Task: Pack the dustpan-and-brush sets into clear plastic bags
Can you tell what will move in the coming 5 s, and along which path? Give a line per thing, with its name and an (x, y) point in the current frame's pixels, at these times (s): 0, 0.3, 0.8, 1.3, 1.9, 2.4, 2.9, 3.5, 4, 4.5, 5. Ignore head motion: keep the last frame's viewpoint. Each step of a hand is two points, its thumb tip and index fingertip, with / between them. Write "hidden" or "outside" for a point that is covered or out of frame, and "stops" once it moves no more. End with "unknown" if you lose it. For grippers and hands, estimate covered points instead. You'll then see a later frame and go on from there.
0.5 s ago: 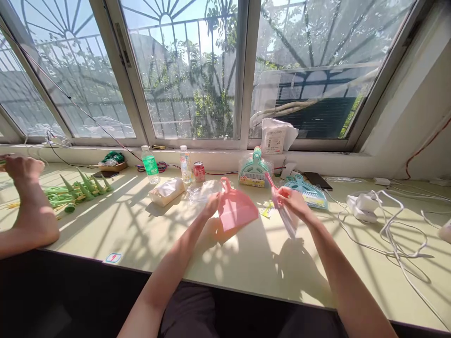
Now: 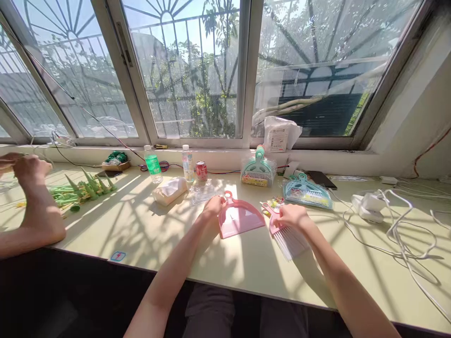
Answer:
pink dustpan: (239, 215) (248, 224) (266, 241) (264, 240) (262, 241) (261, 239) (258, 239) (254, 213) (229, 192) (232, 195) (245, 205)
pink hand brush: (285, 235) (287, 234) (267, 239) (265, 239) (262, 239) (262, 238) (259, 238) (254, 216) (231, 195) (233, 198) (247, 205)
colorful paper label: (269, 207) (269, 207) (269, 207) (269, 207) (269, 207) (269, 207) (269, 207) (269, 207) (269, 207) (269, 206) (255, 210)
right hand: (276, 220)/(283, 224) (277, 219)/(283, 223) (258, 217)/(262, 220) (253, 221)/(258, 223) (252, 220)/(255, 223) (250, 218)/(254, 222) (249, 217)/(253, 221) (264, 195)/(261, 201) (261, 212)/(251, 208) (262, 213)/(257, 195) (247, 217)/(242, 214)

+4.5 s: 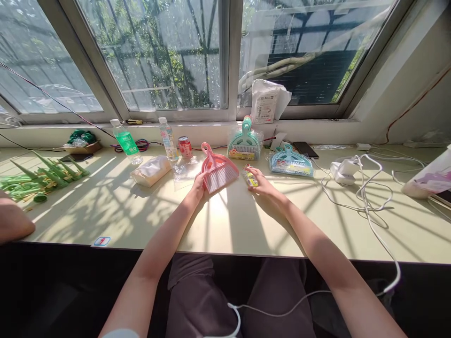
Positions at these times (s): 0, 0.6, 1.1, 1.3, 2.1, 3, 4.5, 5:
pink dustpan: (218, 172) (231, 181) (231, 184) (231, 183) (233, 182) (231, 172) (231, 184) (227, 187)
pink hand brush: (219, 175) (233, 181) (227, 186) (231, 182) (233, 179) (231, 170) (229, 183) (226, 185)
colorful paper label: (251, 178) (231, 185) (240, 179) (235, 189) (235, 185) (238, 179) (237, 186) (235, 188)
clear plastic bag: (187, 175) (187, 175) (187, 175) (187, 175) (187, 175) (187, 175) (196, 171) (208, 164)
left hand: (214, 169)/(212, 168) (227, 175)/(231, 171) (226, 171)/(230, 170) (227, 171)/(229, 168) (227, 174)/(228, 173) (229, 181)/(226, 165) (200, 177)/(203, 181) (208, 171)/(210, 171)
right hand: (248, 187)/(243, 170) (233, 192)/(227, 190) (242, 185)/(238, 166) (240, 190)/(234, 192) (242, 183)/(239, 182) (235, 181)/(237, 179) (240, 186)/(242, 182) (234, 186)/(237, 182)

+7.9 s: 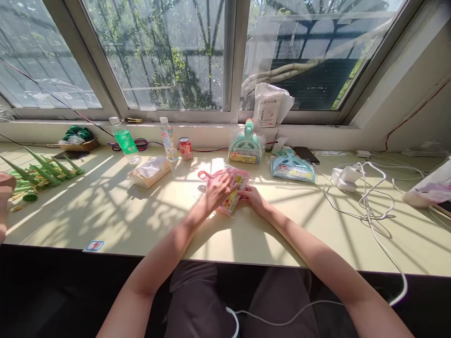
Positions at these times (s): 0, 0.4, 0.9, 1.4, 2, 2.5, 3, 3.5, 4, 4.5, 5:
pink dustpan: (228, 189) (225, 192) (225, 191) (229, 186) (236, 179) (243, 172) (242, 172) (240, 171) (238, 174) (223, 171) (229, 175)
pink hand brush: (228, 185) (226, 188) (227, 187) (230, 183) (236, 178) (243, 170) (242, 170) (240, 170) (238, 172) (223, 169) (229, 173)
colorful paper label: (235, 192) (232, 195) (233, 194) (237, 190) (243, 182) (248, 178) (246, 180) (245, 181) (243, 182) (229, 176) (232, 183)
clear plastic bag: (225, 187) (223, 190) (223, 189) (229, 185) (236, 180) (243, 174) (243, 175) (241, 176) (239, 178) (227, 179) (230, 181)
left hand: (227, 186)/(236, 185) (226, 188)/(236, 189) (225, 186)/(232, 187) (231, 191)/(241, 185) (230, 191)/(240, 182) (232, 190)/(244, 185) (231, 177)/(241, 176) (234, 182)/(235, 177) (234, 183)/(233, 177) (219, 176)/(222, 173) (222, 183)/(227, 180)
right hand: (233, 193)/(233, 189) (232, 194)/(231, 191) (231, 194)/(231, 191) (234, 190)/(235, 187) (240, 184)/(240, 184) (246, 180)/(247, 180) (247, 179)/(249, 179) (244, 182)/(246, 180) (245, 178)/(244, 181) (253, 177)/(253, 174) (247, 179)/(243, 178)

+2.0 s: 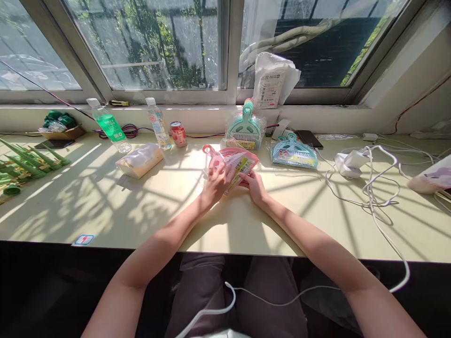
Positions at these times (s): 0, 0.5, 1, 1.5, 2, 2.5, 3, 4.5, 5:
pink dustpan: (233, 168) (240, 160) (239, 160) (237, 159) (235, 162) (220, 159) (226, 164) (233, 159) (268, 146)
pink hand brush: (233, 167) (240, 158) (239, 157) (237, 158) (235, 160) (219, 157) (226, 162) (233, 158) (268, 145)
colorful paper label: (240, 171) (246, 167) (244, 168) (242, 170) (240, 170) (226, 164) (229, 172) (232, 169) (269, 157)
clear plastic bag: (233, 169) (241, 162) (240, 164) (239, 164) (236, 167) (224, 168) (227, 170) (233, 164) (268, 152)
left hand: (226, 180)/(238, 171) (229, 180)/(242, 174) (228, 166)/(238, 164) (231, 171)/(232, 165) (230, 172)/(229, 165) (215, 165)/(218, 161) (218, 173)/(223, 169) (222, 169)/(221, 167) (255, 161)/(249, 166)
right hand: (237, 174)/(237, 173) (243, 168)/(245, 168) (245, 167)/(246, 168) (241, 171)/(244, 169) (242, 166)/(242, 169) (252, 165)/(251, 162) (245, 167)/(240, 167) (245, 170)/(251, 163) (287, 151)/(289, 145)

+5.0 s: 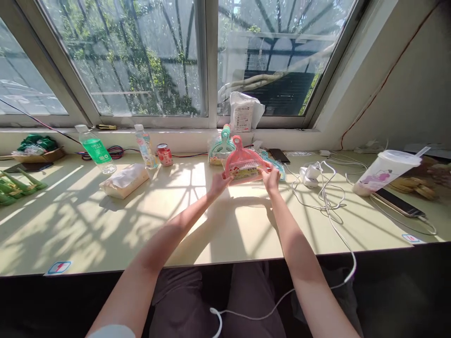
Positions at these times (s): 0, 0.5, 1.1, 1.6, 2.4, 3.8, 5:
pink dustpan: (244, 163) (270, 164) (266, 163) stops
pink hand brush: (244, 162) (270, 163) (266, 161) stops
colorful paper label: (245, 173) (270, 171) (269, 168) (265, 166) stops
clear plastic bag: (245, 168) (270, 167) (266, 165) stops
left hand: (234, 176)/(229, 181) (258, 173)/(256, 170) (258, 170)/(261, 163) (263, 177)/(266, 171) (260, 177)/(264, 170) (268, 177)/(266, 169) (216, 156)/(213, 157)
right hand: (259, 167)/(261, 162) (284, 170)/(285, 161) (278, 167)/(276, 162) (274, 167)/(270, 161) (267, 166)/(264, 162) (280, 166)/(275, 162) (278, 166)/(272, 163)

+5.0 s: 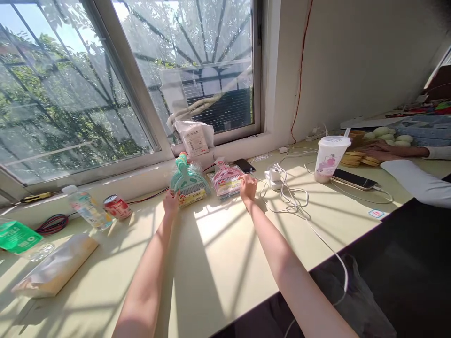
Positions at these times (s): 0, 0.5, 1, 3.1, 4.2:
green dustpan-and-brush set: (189, 186) (183, 199) (174, 217) (184, 226) (243, 224)
clear plastic bag: (189, 188) (182, 202) (171, 223) hidden (76, 294)
bagged green dustpan-and-brush set: hidden (187, 182) (187, 182) (187, 182) (189, 203)
right hand: (244, 181)/(237, 180) (237, 188)/(229, 190) (178, 241)/(177, 244) (191, 225)/(197, 210) (248, 226)/(255, 215)

